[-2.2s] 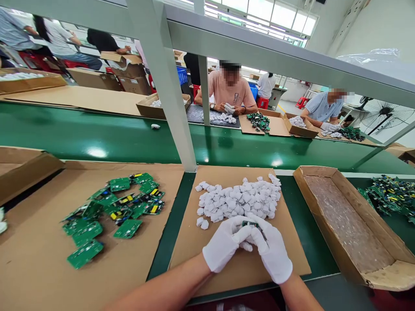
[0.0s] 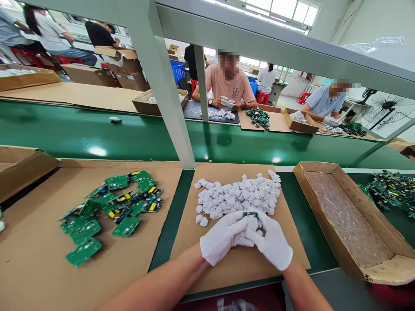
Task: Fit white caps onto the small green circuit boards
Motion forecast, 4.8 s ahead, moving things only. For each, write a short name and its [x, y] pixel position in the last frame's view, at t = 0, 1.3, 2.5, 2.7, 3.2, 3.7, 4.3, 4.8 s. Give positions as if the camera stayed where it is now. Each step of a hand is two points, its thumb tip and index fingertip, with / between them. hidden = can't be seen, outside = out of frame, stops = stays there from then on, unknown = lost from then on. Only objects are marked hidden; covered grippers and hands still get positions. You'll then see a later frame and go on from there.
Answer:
small green circuit board: [252, 218] [221, 156] [198, 156] stops
white plastic cap: [252, 224] hidden [198, 153] stops
small green circuit board: [152, 206] [152, 206] [145, 204] [174, 194] [253, 219] [250, 218] [250, 218] [254, 219]
left hand: [252, 220]/[259, 223] [226, 150]/[223, 147] [160, 206]/[160, 197] [178, 197]/[180, 190] [254, 226]/[254, 211] [253, 230]/[251, 199] [253, 223]/[254, 208] [255, 226]/[258, 213]
right hand: [246, 233]/[246, 210] [269, 214]/[272, 211] [284, 209]/[282, 202] [285, 209]/[278, 209] [289, 208]/[281, 207] [287, 208]/[282, 205] [271, 244]/[266, 225] [275, 236]/[275, 215]

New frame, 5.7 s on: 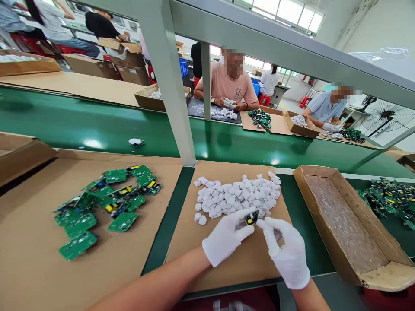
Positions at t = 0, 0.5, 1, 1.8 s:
left hand: [256, 230]/[259, 211] [257, 235]/[264, 218] [258, 225]/[265, 216] [258, 223]/[263, 221]
right hand: [266, 229]/[264, 222] [265, 232]/[264, 225] [260, 230]/[262, 213] [256, 226]/[254, 219]

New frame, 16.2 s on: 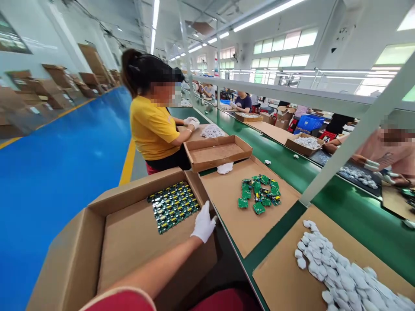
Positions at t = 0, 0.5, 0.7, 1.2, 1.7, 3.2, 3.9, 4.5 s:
small green circuit board: [243, 204] [241, 204] [240, 201] [306, 237] [347, 294] [348, 295] [348, 296] outside
left hand: [213, 216]/[208, 201] [245, 211]/[248, 200] [244, 208]/[247, 201] [320, 238]/[326, 237] [360, 284]/[375, 300] [363, 284]/[375, 295] [360, 283]/[376, 297] outside

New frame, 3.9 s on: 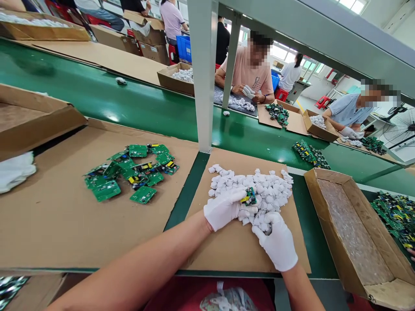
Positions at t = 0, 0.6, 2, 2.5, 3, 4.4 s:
small green circuit board: [248, 197] [254, 209] [253, 201] [248, 201] [246, 203] hidden
left hand: [247, 192]/[256, 192] [259, 209]/[258, 214] [253, 204]/[255, 203] [258, 201]/[256, 203] [257, 201]/[257, 204] unknown
right hand: [259, 226]/[265, 225] [269, 218]/[275, 219] unknown

